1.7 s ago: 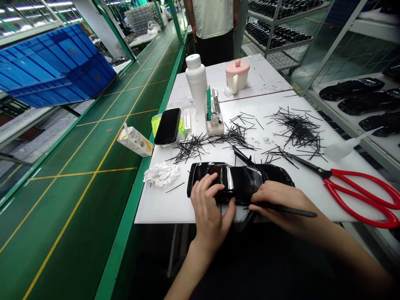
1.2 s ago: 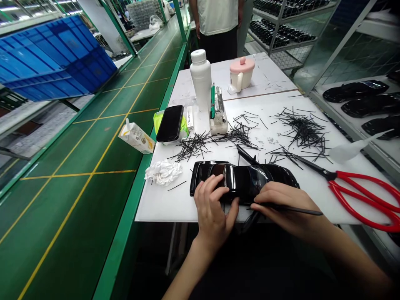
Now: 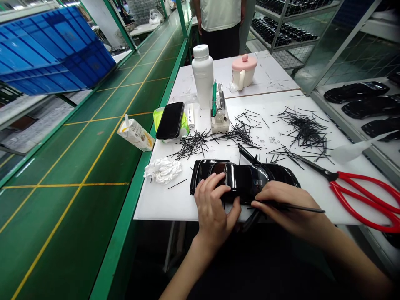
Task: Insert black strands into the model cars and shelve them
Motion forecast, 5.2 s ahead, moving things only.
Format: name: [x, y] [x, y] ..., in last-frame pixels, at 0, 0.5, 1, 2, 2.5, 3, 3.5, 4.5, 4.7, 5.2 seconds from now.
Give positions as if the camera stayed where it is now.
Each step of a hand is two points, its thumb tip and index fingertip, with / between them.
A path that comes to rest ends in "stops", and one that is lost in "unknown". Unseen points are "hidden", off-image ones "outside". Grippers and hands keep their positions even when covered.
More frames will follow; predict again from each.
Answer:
black tweezers: [289, 208] [279, 208] [293, 205] [292, 204] [289, 203] [398, 147] [303, 212] [288, 213] [286, 212] [268, 202]
left hand: [233, 196]/[231, 190] [231, 197]/[225, 190] stops
right hand: [256, 203]/[259, 208] [250, 200]/[260, 214] [253, 203]/[255, 210] [250, 205]/[254, 212] [249, 204]/[251, 210] [331, 159]/[345, 171] [262, 208]/[263, 211] [251, 204]/[251, 211] [249, 203]/[250, 209] [244, 201]/[250, 212]

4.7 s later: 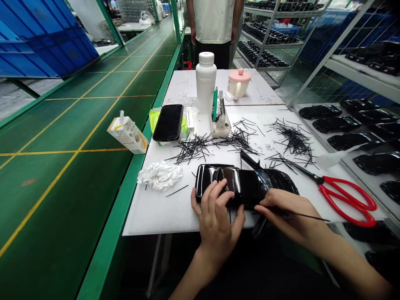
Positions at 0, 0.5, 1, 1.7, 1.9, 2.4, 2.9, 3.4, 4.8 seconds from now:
black tweezers: [291, 214] [272, 206] [287, 201] [310, 189] [329, 182] [314, 174] [300, 168] stops
thin metal tool: hidden hidden hidden hidden hidden hidden hidden [221, 109] [266, 207]
left hand: [237, 203]/[234, 196] [238, 203]/[234, 196] [239, 205]/[234, 198] [236, 218]/[225, 206] [205, 224]/[199, 207] [153, 209]/[167, 204] [152, 209]/[171, 201] [146, 211]/[170, 196] [153, 204]/[175, 191]
right hand: [261, 207]/[262, 214] [255, 206]/[261, 216] [263, 207]/[265, 215] [273, 204]/[277, 209] [291, 197]/[297, 202] unknown

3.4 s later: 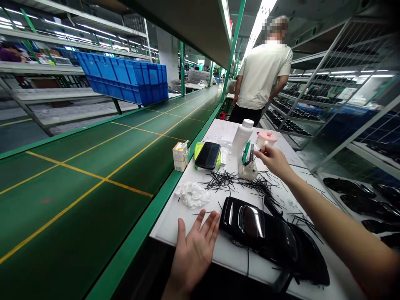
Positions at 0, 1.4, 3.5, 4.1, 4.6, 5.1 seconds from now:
glossy black model car: [273, 238] [273, 238] hidden [249, 227] [248, 231] [276, 232]
black tweezers: [328, 230] [328, 230] [328, 230] [328, 230] [328, 232] outside
thin metal tool: [255, 155] [292, 252] hidden hidden hidden hidden
right hand: [249, 153]/[257, 159] [313, 261]/[316, 265] unknown

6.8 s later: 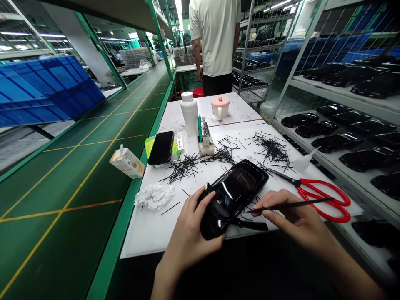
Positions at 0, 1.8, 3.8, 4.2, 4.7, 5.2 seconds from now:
glossy black model car: [233, 197] [225, 194] [227, 189] stops
black tweezers: [291, 205] [301, 164] hidden [269, 172] stops
thin black strand: hidden hidden [257, 158] [258, 191] [244, 199] [245, 199]
left hand: [216, 232]/[216, 193] [233, 203]/[247, 196] [242, 201]/[243, 191] [242, 206]/[243, 188] [241, 198]/[241, 185] [241, 198]/[242, 184]
right hand: [265, 212]/[265, 210] [287, 173]/[286, 173] [259, 159]/[263, 161] [263, 193]/[265, 192] [248, 194]/[251, 196] [247, 196]/[249, 200]

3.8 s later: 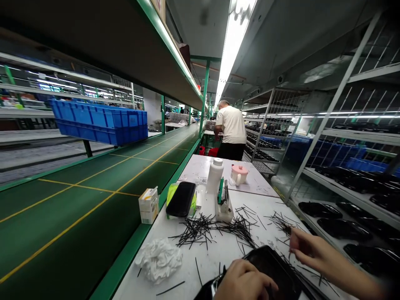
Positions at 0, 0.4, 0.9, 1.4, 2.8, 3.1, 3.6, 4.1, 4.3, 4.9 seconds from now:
thin black strand: [290, 248] outside outside outside outside stops
left hand: outside/[276, 296] outside/[284, 289] outside/[282, 284] outside/[282, 282] outside/[286, 291] stops
right hand: [293, 251]/[298, 257] outside outside outside outside outside outside outside outside outside

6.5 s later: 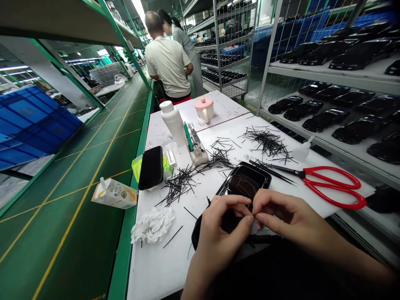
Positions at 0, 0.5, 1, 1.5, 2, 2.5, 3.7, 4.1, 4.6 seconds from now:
thin black strand: [254, 216] [249, 215] [251, 222] [281, 222] hidden hidden hidden hidden hidden
left hand: [250, 216]/[249, 204] [245, 219]/[247, 206] [250, 225]/[248, 205] [281, 229]/[275, 205] [254, 214]/[263, 198] [250, 209]/[258, 196] [245, 214]/[255, 193] [198, 206]/[198, 201] [191, 209]/[190, 207]

